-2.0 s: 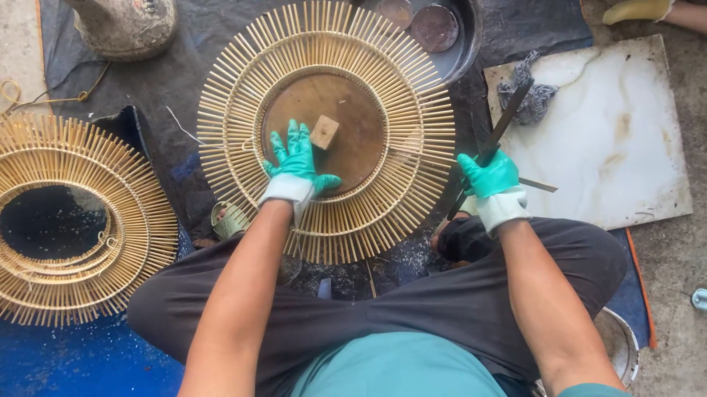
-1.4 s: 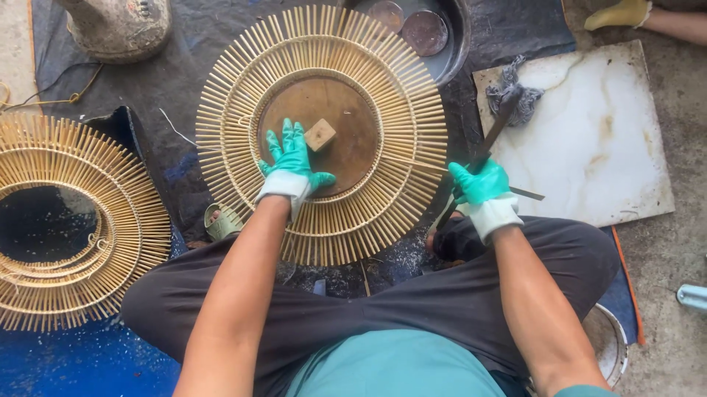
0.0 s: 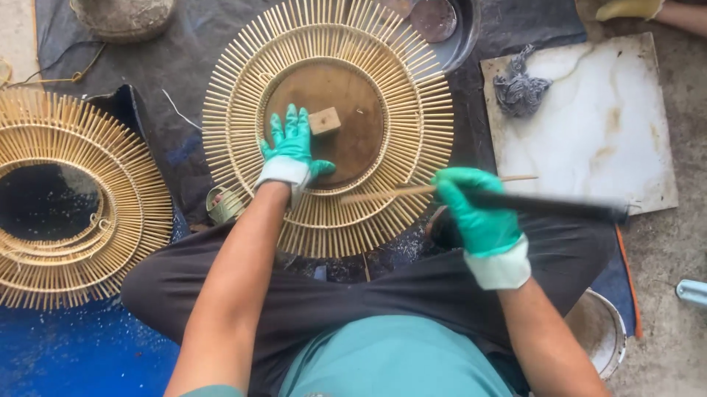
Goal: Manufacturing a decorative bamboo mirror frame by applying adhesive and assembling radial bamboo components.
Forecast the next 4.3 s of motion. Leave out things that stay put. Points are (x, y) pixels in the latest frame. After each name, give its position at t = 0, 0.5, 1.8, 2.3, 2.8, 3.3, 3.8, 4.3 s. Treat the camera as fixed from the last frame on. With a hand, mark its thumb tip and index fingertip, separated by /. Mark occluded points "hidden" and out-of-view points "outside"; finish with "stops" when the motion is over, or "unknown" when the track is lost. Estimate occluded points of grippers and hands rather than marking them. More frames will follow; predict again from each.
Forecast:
round bamboo sunburst frame: (327, 125) (322, 124) (326, 134) (324, 134) (318, 137) (316, 135) (310, 137) (308, 137)
wooden disc with block handle: (324, 124) (319, 123) (323, 131) (322, 131) (315, 133) (313, 133) (307, 135) (306, 136)
long dark metal bar: (519, 204) (478, 151) (492, 187) (497, 183) (491, 138) (476, 140) (477, 138) (470, 150)
thin bamboo stick: (437, 189) (466, 168) (432, 185) (425, 183) (475, 152) (465, 155) (459, 155) (458, 162)
left hand: (332, 174)/(302, 113) (340, 171)/(295, 113) (324, 177)/(299, 119) (331, 176)/(297, 120) (332, 177)/(290, 121) (327, 177)/(292, 120) (327, 175)/(291, 116) (313, 176)/(293, 114)
right hand: (441, 194)/(441, 183) (449, 157)/(459, 162) (435, 182)/(435, 174) (439, 180)/(440, 170) (461, 142)/(473, 145) (451, 148)/(461, 151) (449, 147)/(459, 149) (446, 153)/(452, 153)

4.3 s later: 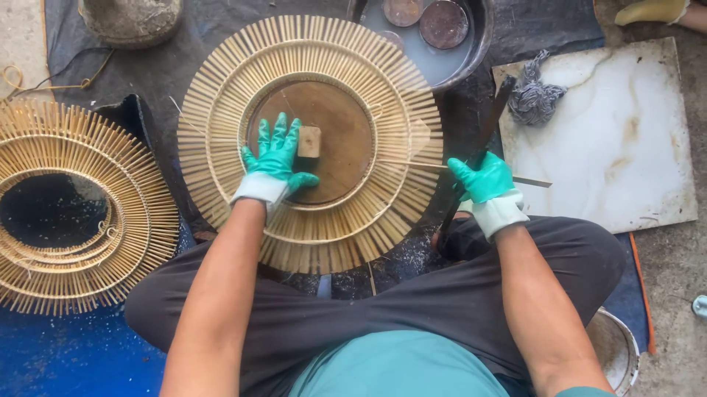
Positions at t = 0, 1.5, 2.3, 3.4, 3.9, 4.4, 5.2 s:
round bamboo sunburst frame: (310, 143) (301, 122) (306, 120) (311, 125) (310, 123) (313, 126) (316, 121)
wooden disc with block handle: (308, 142) (304, 120) (306, 120) (310, 123) (309, 122) (311, 125) (314, 120)
long dark metal bar: (476, 158) (512, 196) (512, 179) (460, 173) (457, 175) (476, 161) (480, 200)
thin bamboo stick: (464, 170) (419, 180) (433, 171) hidden hidden (464, 170) (464, 164)
left hand: (316, 183)/(295, 121) (367, 161)/(349, 128) (360, 174)/(348, 143) (336, 167)/(283, 116) (335, 167)/(282, 115) (327, 169)/(284, 114) (335, 166)/(289, 110)
right hand: (451, 161)/(458, 160) (426, 176)/(426, 166) (442, 173)/(445, 165) (440, 169)/(444, 175) (436, 170)/(445, 178) (451, 161)/(458, 165) (477, 166)/(463, 173)

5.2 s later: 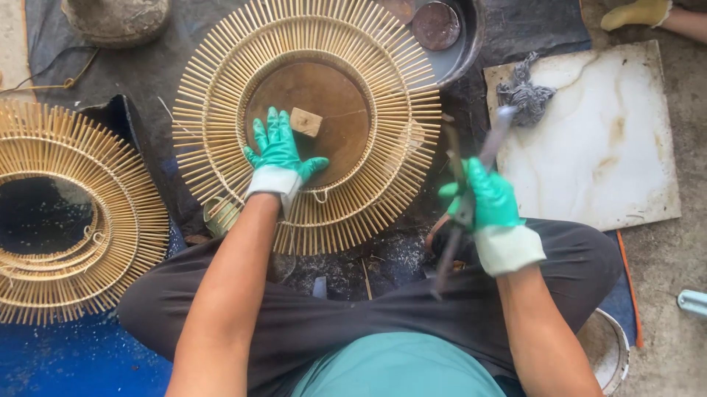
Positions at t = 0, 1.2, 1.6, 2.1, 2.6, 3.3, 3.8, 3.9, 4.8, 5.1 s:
round bamboo sunburst frame: (307, 124) (306, 117) (308, 126) (315, 141) (315, 125) (300, 88) outside (267, 9) (306, 118) (303, 123)
wooden disc with block handle: (306, 122) (306, 116) (308, 124) (313, 136) (317, 113) stops
long dark metal bar: (472, 202) (444, 247) (443, 255) (460, 264) (673, 321) (594, 352) (643, 270) (663, 235) (461, 109) (455, 109)
thin bamboo stick: (456, 165) hidden hidden hidden hidden (576, 301) (678, 378) hidden hidden hidden
left hand: (327, 168)/(280, 113) (325, 167)/(281, 111) (331, 168)/(282, 116) (325, 175)/(294, 130) (353, 252)/(352, 202) unknown
right hand: (468, 167)/(455, 174) (437, 212)/(415, 206) (437, 220)/(415, 213) (463, 210)/(436, 203) (657, 297)/(654, 299) (614, 349)/(607, 345) outside outside (433, 100)/(438, 105) (428, 102)/(434, 108)

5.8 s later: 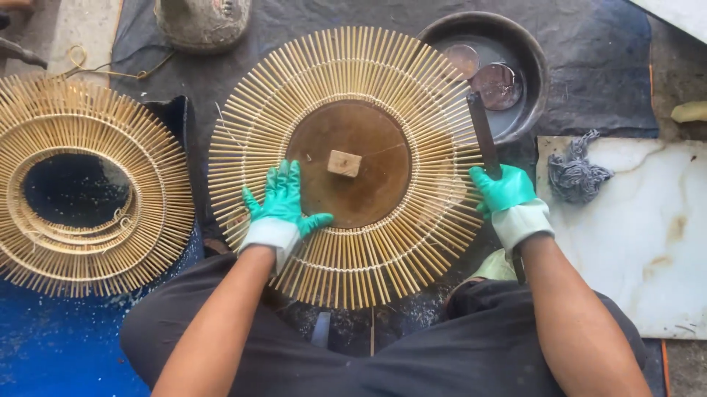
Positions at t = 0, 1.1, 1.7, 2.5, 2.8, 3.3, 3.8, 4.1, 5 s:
round bamboo sunburst frame: (348, 165) (343, 161) (345, 158) (349, 156) (364, 158) (369, 183) (373, 180) (370, 206) (360, 182)
wooden disc with block handle: (347, 164) (337, 158) (336, 161) (342, 151) (357, 157) (364, 177) (362, 175) (363, 195) (352, 172)
long dark metal bar: (495, 182) (509, 204) (481, 263) (469, 168) (432, 189) (428, 215) (443, 212) (431, 240) (426, 204)
left hand: (333, 220)/(294, 161) (364, 204)/(391, 183) (396, 215)/(402, 169) (386, 213)/(329, 169) (371, 222)/(334, 169) (334, 233)/(326, 176) (363, 248)/(316, 188) (331, 248)/(317, 193) (353, 240)/(313, 195)
right hand: (472, 169)/(474, 175) (489, 185)/(496, 188) (450, 201)/(447, 203) (449, 172)/(462, 152) (406, 193)/(424, 148) (406, 217)/(420, 207) (415, 219)/(439, 180) (407, 242)/(421, 224) (404, 208)/(418, 184)

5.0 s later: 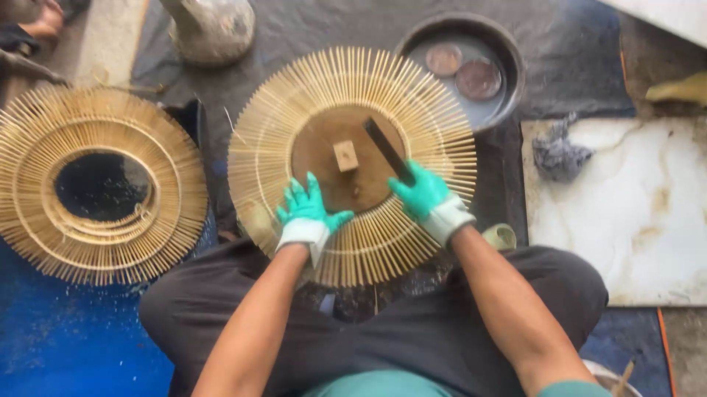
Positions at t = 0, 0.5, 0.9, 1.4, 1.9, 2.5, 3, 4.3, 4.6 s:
round bamboo sunburst frame: (351, 163) (351, 166) (356, 159) (367, 163) (274, 92) (350, 166) (364, 157) (347, 144) (346, 146)
wooden disc with block handle: (347, 158) (348, 159) (353, 154) (356, 158) (292, 69) (357, 162) (361, 160) (348, 142) (347, 143)
long dark metal bar: (411, 182) (443, 192) (603, 170) (653, 155) (505, 166) (513, 176) (517, 161) (500, 263) (470, 265)
left hand: (345, 218)/(310, 177) (342, 214)/(309, 162) (373, 157)/(353, 135) (360, 147)/(340, 137) (266, 63)/(275, 62) (199, 171)/(218, 163) (228, 182)/(247, 182) (373, 184)/(347, 131) (374, 184)/(348, 131)
right hand: (390, 185)/(404, 165) (424, 179)/(424, 177) (597, 149)/(576, 144) (630, 135)/(616, 125) (505, 125)/(483, 134) (489, 161)/(488, 162) (490, 155)/(492, 157) (442, 230)/(438, 215) (420, 239)/(415, 225)

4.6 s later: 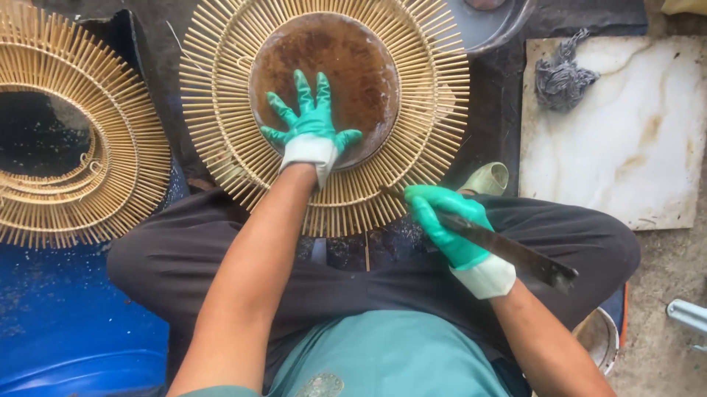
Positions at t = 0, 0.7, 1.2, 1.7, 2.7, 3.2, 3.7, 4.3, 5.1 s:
round bamboo sunburst frame: (324, 94) (329, 90) (330, 92) (330, 93) (344, 83) (355, 87) (358, 87) (352, 88) (357, 98)
wooden disc with block handle: (325, 90) (328, 88) (329, 89) (328, 91) (343, 80) (353, 84) (355, 84) (350, 85) (356, 95)
long dark metal bar: (477, 234) (495, 230) (502, 217) (575, 213) (502, 249) (550, 215) (483, 234) (506, 226) (540, 201)
left hand: (361, 140)/(324, 74) (356, 147)/(335, 76) (365, 141)/(344, 81) (366, 144)/(345, 86) (364, 152)/(353, 97) (363, 150)/(345, 99) (349, 154)/(337, 92) (358, 151)/(335, 88) (355, 154)/(335, 94)
right hand: (421, 208)/(414, 192) (442, 204)/(437, 188) (497, 177)/(498, 156) (516, 191)/(513, 155) (445, 203)/(444, 184) (477, 197)/(465, 188) (489, 195)/(469, 183) (438, 209)/(428, 194) (477, 190)/(480, 167)

